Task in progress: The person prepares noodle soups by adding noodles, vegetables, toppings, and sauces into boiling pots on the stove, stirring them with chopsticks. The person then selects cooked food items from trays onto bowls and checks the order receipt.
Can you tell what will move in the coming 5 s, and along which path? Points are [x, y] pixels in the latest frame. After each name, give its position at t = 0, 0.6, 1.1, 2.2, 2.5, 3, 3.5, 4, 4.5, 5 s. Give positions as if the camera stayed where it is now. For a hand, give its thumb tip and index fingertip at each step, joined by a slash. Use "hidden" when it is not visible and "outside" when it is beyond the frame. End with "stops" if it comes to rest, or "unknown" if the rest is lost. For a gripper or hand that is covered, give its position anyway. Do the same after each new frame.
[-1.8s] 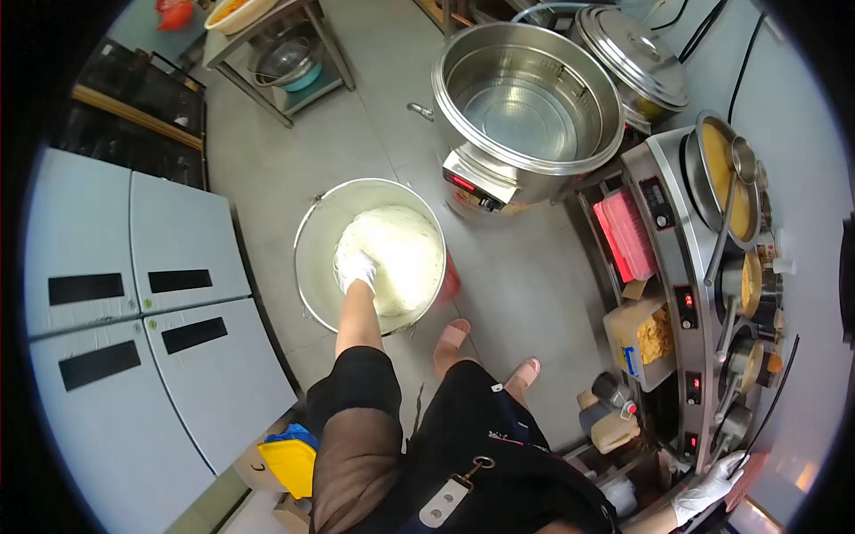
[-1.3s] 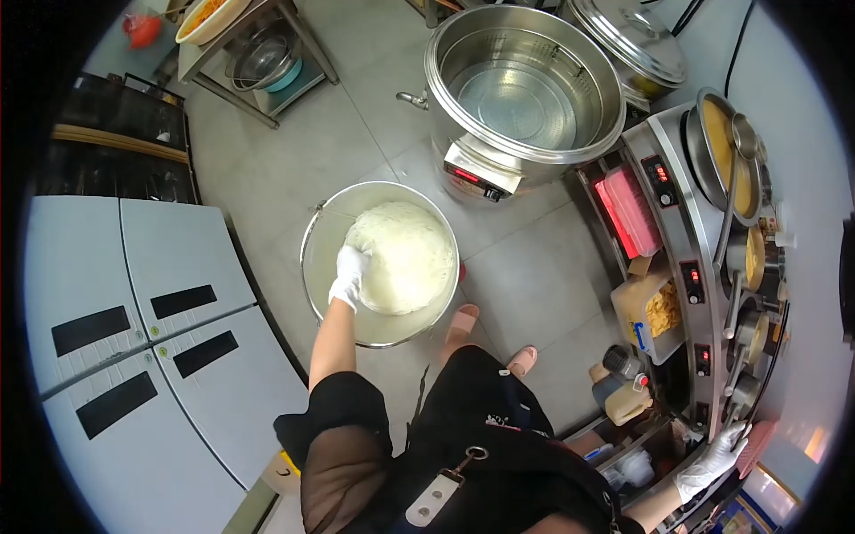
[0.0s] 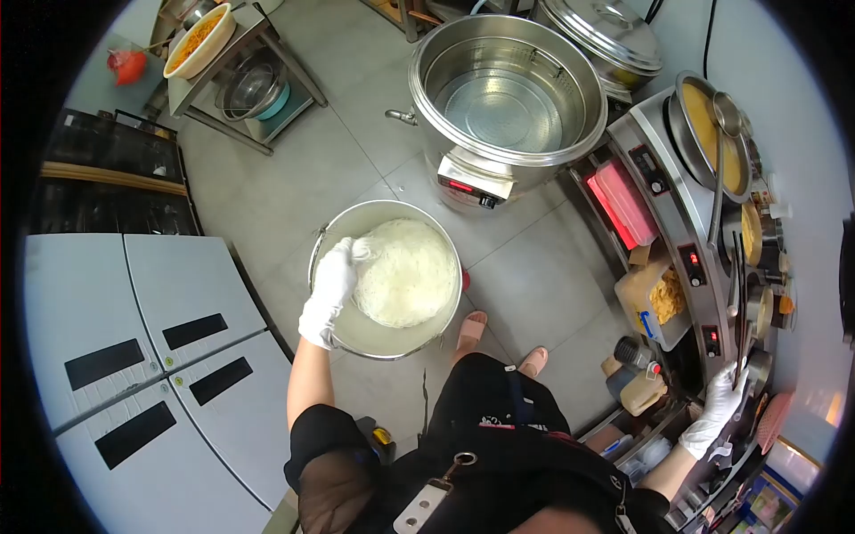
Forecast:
long brown chopsticks: [741, 320] [725, 380] [650, 351] [726, 428] [730, 429] [771, 412] [786, 385] [794, 376] [790, 293] [795, 274]
handful of white rice noodles: [363, 250] [296, 242] [258, 245] hidden [819, 319] [760, 318] stops
left hand: [353, 251]/[354, 244] [274, 262]/[279, 247] [227, 270]/[243, 243] unknown
right hand: [744, 371]/[743, 359] [735, 382]/[730, 368] [707, 364]/[693, 354] [732, 444]/[729, 438] [732, 449]/[730, 442] [771, 429]/[770, 420] [787, 378]/[788, 375] [797, 370]/[796, 367] [792, 290]/[789, 284] [801, 273]/[795, 270]

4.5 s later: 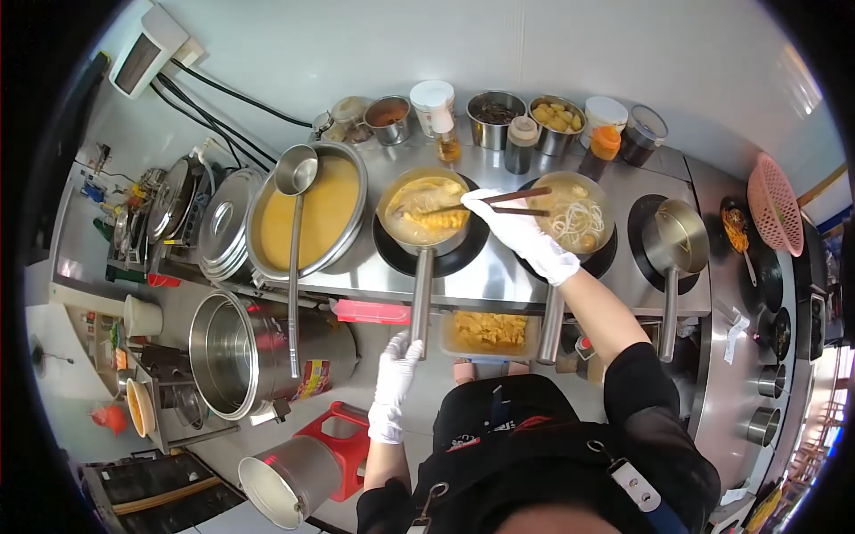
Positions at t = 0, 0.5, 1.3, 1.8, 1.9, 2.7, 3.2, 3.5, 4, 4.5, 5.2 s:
long brown chopsticks: [488, 204] [451, 186] [470, 225] [486, 201] [489, 201] [455, 213] [497, 233] [503, 228] [479, 231] [473, 237] [527, 267]
yellow instant noodle block: [444, 216] [429, 227] [414, 213] [410, 196] [410, 196] [402, 207] [454, 197] [444, 217] [425, 219] [432, 220] [440, 218]
right hand: [473, 206]/[471, 201] [454, 169]/[450, 178] [456, 224]/[454, 218] [495, 187]/[487, 190] [496, 186]/[488, 189] [449, 221]/[442, 214] [486, 236]/[484, 230] [493, 226]/[490, 220] [463, 229]/[464, 228] [461, 234]/[460, 232] [508, 256]/[503, 247]

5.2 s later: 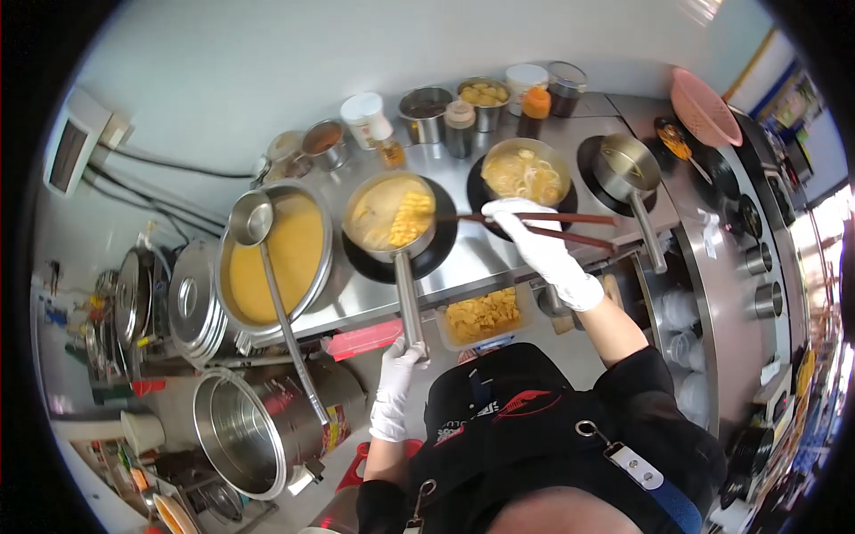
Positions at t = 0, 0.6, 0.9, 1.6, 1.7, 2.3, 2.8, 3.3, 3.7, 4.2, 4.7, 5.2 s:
long brown chopsticks: [521, 220] [602, 183] [592, 162] [627, 174] [628, 172] [633, 168] [610, 171] [610, 171] [610, 172] [620, 176] [378, 272] [324, 379]
left hand: [419, 344]/[421, 339] [465, 298]/[453, 283] [567, 283]/[552, 277] [565, 281]/[558, 278] [566, 280]/[557, 278] [566, 281]/[556, 280] [565, 285]/[556, 279] [567, 283]/[559, 280] [568, 283]/[561, 278] [546, 270]/[529, 257] [363, 259]/[380, 254] [315, 366]/[335, 361]
right hand: [501, 217]/[493, 211] [594, 176]/[589, 175] [585, 160]/[578, 158] [618, 172]/[611, 169] [620, 173]/[612, 169] [625, 166]/[620, 162] [602, 166]/[598, 162] unknown

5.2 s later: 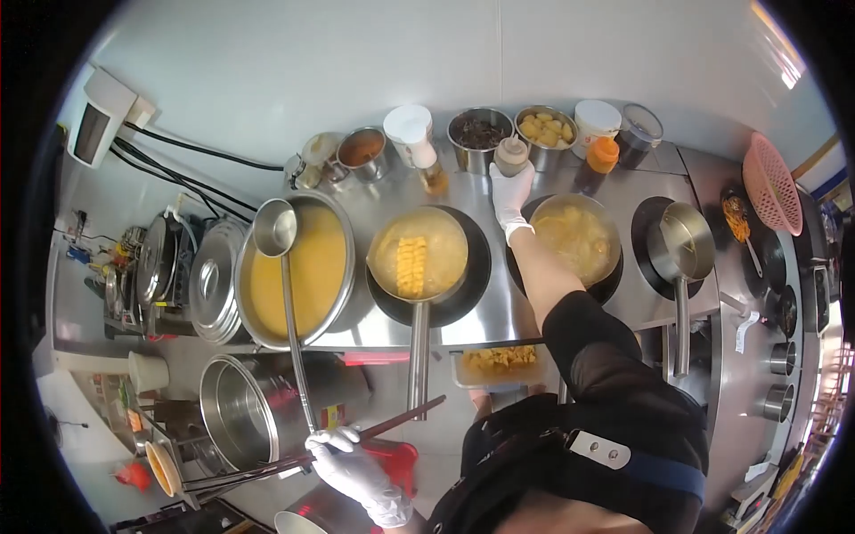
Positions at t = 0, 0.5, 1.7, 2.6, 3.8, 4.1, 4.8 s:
long brown chopsticks: [318, 454] [309, 451] [369, 425] [373, 412] [397, 426] [364, 437] [351, 429]
dark sauce squeeze bottle with whitish cap: [510, 163] [479, 221] [630, 239] [497, 178] stops
orange-capped chili sauce squeeze bottle: [597, 164] [597, 164] [597, 164] [597, 164] [541, 195] [514, 220] [512, 220]
left hand: [312, 440]/[330, 440] [303, 441]/[326, 439] [364, 412]/[385, 414] [367, 398]/[391, 402] [400, 412]/[423, 412] [367, 425]/[388, 426] [357, 417]/[377, 419]
right hand: [489, 165]/[519, 156] [489, 237]/[478, 210] [633, 247]/[628, 233] [489, 183]/[504, 159] [556, 219]/[546, 177] [509, 228]/[503, 216] [513, 230]/[507, 212]

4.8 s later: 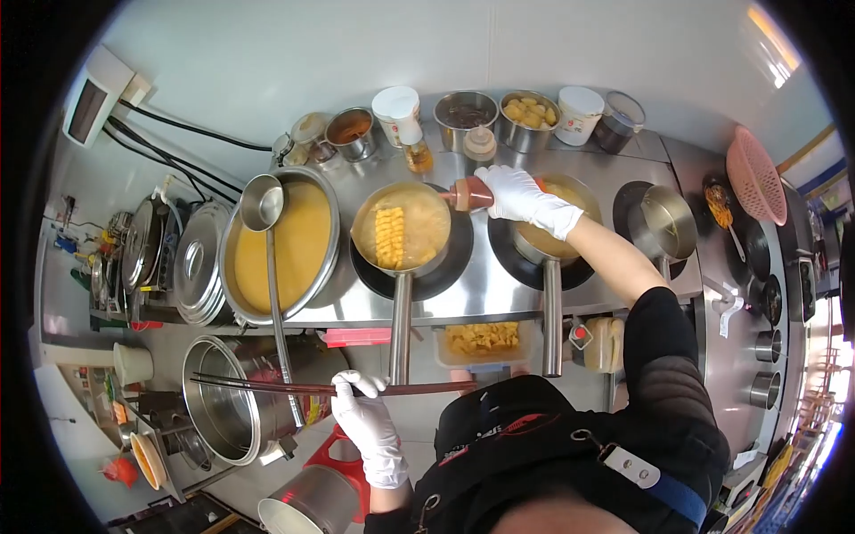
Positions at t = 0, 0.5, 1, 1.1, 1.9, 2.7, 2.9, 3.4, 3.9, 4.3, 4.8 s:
long brown chopsticks: [330, 390] [365, 382] [407, 364] [423, 359] [574, 292] [652, 251] [659, 265] [651, 267] [456, 244] [467, 238] [453, 257]
yellow instant noodle block: [389, 235] [389, 235] [389, 235] [389, 235] [389, 235] [389, 235] [389, 235] [389, 235] [394, 236] [393, 228] [418, 219]
orange-capped chili sauce squeeze bottle: [494, 192] [628, 209] [647, 222] [644, 216] [585, 149] stops
left hand: [337, 378]/[357, 380] [365, 368]/[385, 373] [408, 349]/[434, 360] [424, 345]/[451, 355] [544, 268]/[559, 265] [539, 337]/[533, 329] [523, 354]/[520, 347] [475, 383]/[472, 370] [407, 368]/[397, 353] [407, 368]/[396, 352] [387, 391]/[397, 390]
right hand: [494, 200]/[489, 183] [619, 208]/[618, 202] [640, 223]/[640, 213] [638, 221]/[637, 205] [609, 184]/[615, 161] [651, 257]/[646, 247] [655, 266]/[653, 258] [653, 267]/[648, 261] [445, 247]/[442, 242] [463, 233]/[462, 231] [451, 261]/[448, 254]

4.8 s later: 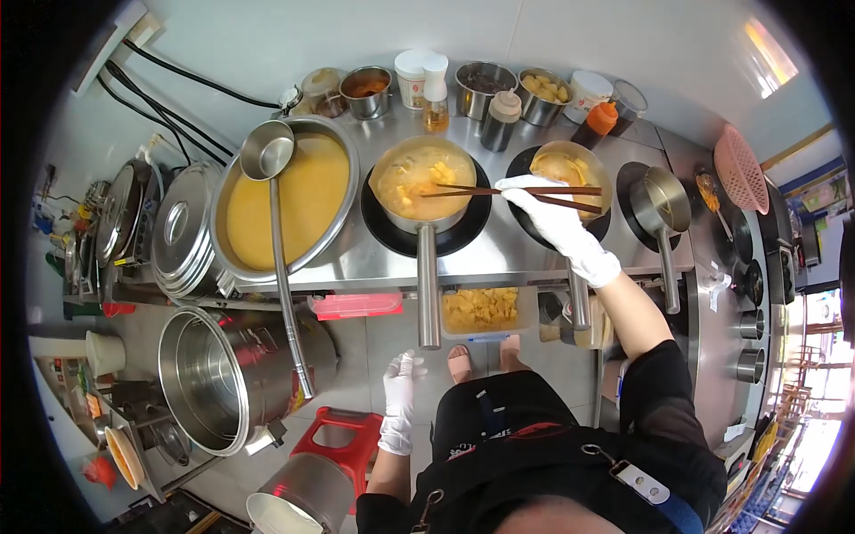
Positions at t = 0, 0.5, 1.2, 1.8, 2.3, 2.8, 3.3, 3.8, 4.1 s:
long brown chopsticks: [510, 192] [540, 199] [579, 221] [582, 213] [577, 216] [574, 210] [559, 199] [553, 193] [572, 189]
yellow instant noodle block: [438, 175] [448, 182] [449, 189] [445, 183] [449, 179] [446, 173] stops
handful of fried tofu skin pieces: hidden hidden hidden hidden hidden hidden [478, 310] [513, 319] [422, 201]
left hand: [407, 354]/[414, 354] [467, 322]/[460, 314] [504, 300]/[497, 297] [516, 285]/[509, 281] [507, 284]/[501, 281] [493, 294]/[486, 290] [485, 304]/[480, 300] [512, 314]/[508, 307] [443, 201]/[433, 187]
right hand: [509, 196]/[504, 189] [532, 202]/[523, 196] [570, 226]/[559, 222] [569, 216]/[555, 219] [566, 218]/[556, 215] [551, 217]/[546, 209] [545, 204]/[538, 197] [550, 194]/[538, 191] [573, 192]/[564, 187]

